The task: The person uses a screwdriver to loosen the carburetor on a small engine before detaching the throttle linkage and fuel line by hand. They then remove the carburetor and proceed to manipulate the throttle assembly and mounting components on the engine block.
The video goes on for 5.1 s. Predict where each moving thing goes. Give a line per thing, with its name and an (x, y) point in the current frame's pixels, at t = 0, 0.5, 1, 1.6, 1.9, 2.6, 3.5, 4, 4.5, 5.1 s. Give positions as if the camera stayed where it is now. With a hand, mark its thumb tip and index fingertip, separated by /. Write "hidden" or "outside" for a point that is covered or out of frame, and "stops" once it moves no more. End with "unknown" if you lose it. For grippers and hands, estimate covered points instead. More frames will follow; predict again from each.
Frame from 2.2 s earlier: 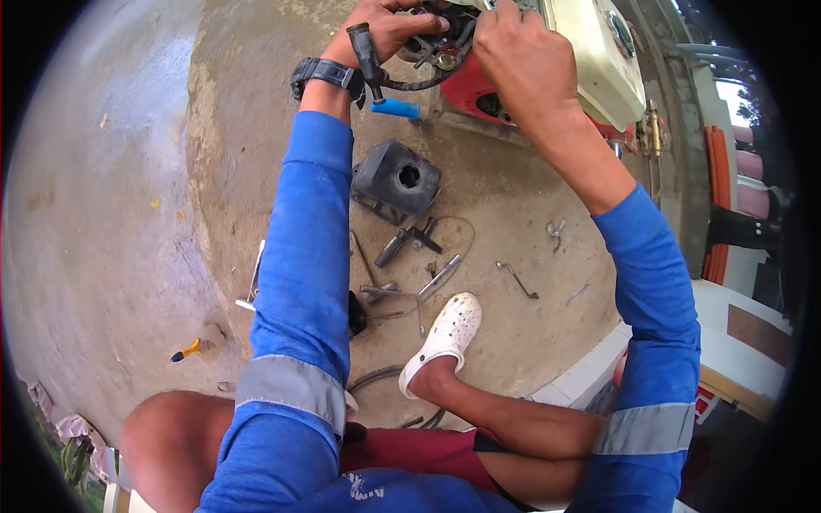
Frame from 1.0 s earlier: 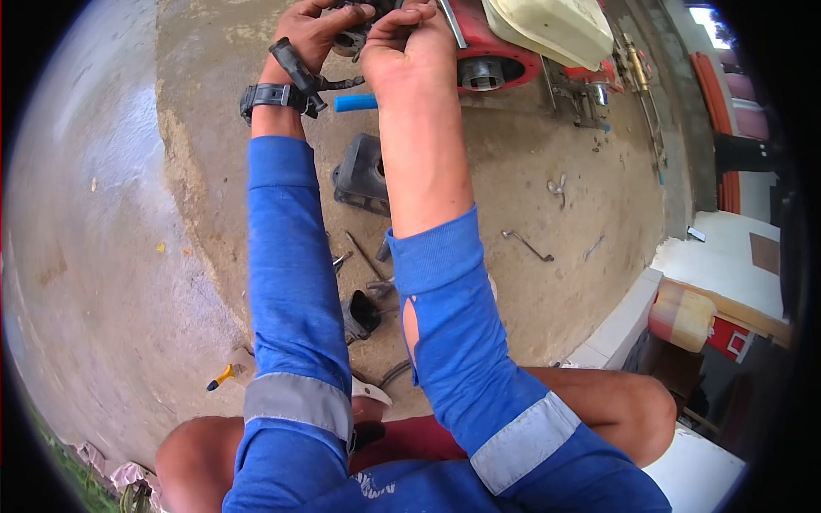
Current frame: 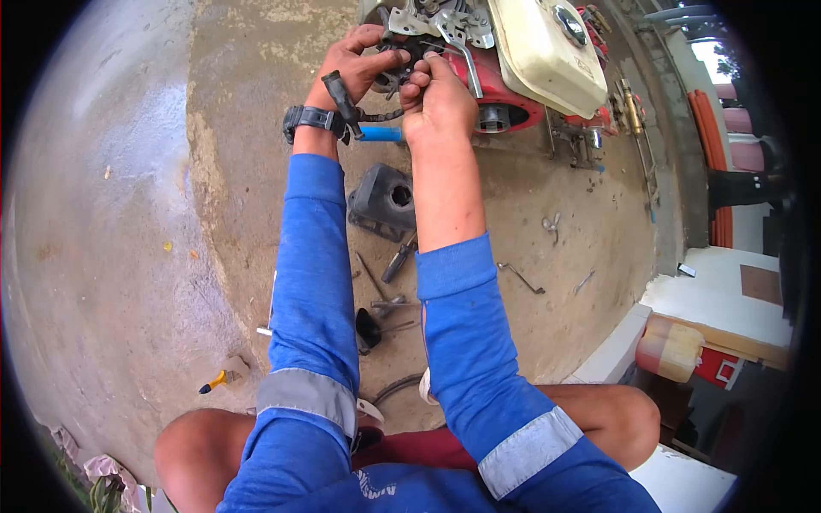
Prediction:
right hand: (433, 51)/(426, 58) (424, 52)/(421, 62) (425, 41)/(416, 51) (458, 52)/(464, 44) (453, 55)/(451, 50) (445, 50)/(445, 45) (461, 50)/(446, 41) (422, 40)/(416, 29) (428, 40)/(410, 29) (418, 38)/(414, 34)

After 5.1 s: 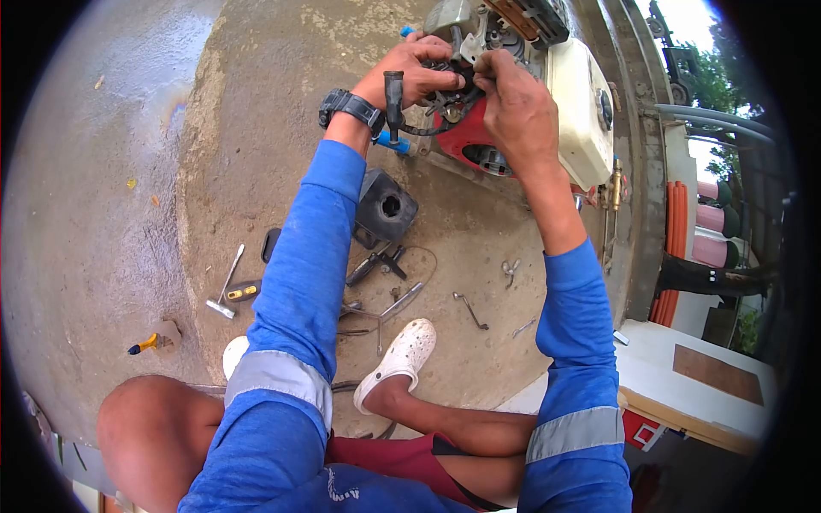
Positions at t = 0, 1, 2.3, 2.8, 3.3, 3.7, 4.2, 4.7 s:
black spark plug cap with lead: (394, 118) (394, 118) (394, 118) (394, 118) (394, 118) (394, 118) (388, 122) (391, 145)
left hand: (447, 91)/(464, 77) (451, 88)/(466, 76) (452, 89)/(463, 82) (458, 84)/(461, 65) (446, 84)/(444, 50) (433, 88)/(428, 58) (420, 65)/(425, 49) (446, 63)/(439, 55)
right hand: (484, 74)/(485, 69) (498, 88)/(500, 75) (476, 84)/(477, 72) (499, 95)/(497, 80) (566, 124)/(569, 114) (490, 141)/(492, 134) (450, 122)/(458, 122) (448, 132)/(459, 123)

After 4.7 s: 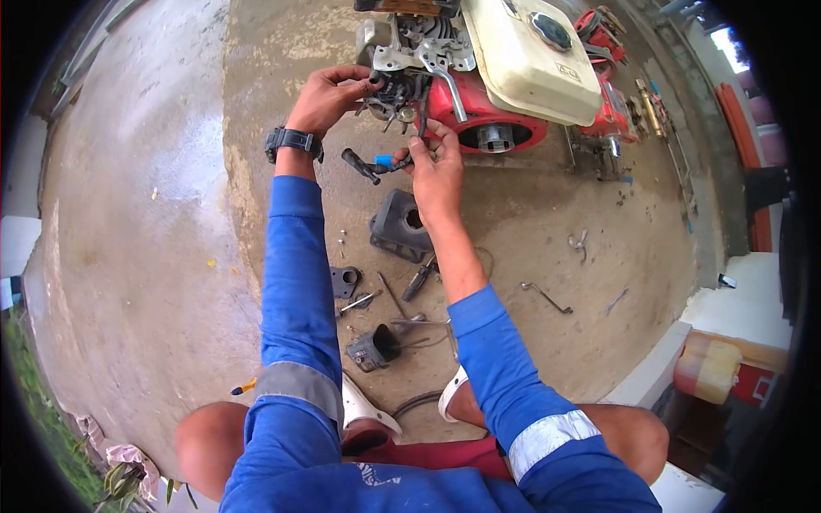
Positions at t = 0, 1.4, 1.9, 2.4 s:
black spark plug cap with lead: (368, 169) (357, 150) stops
right hand: (413, 135)/(423, 122) (429, 158)/(426, 156) (424, 163)/(420, 160) (426, 164)/(424, 162)

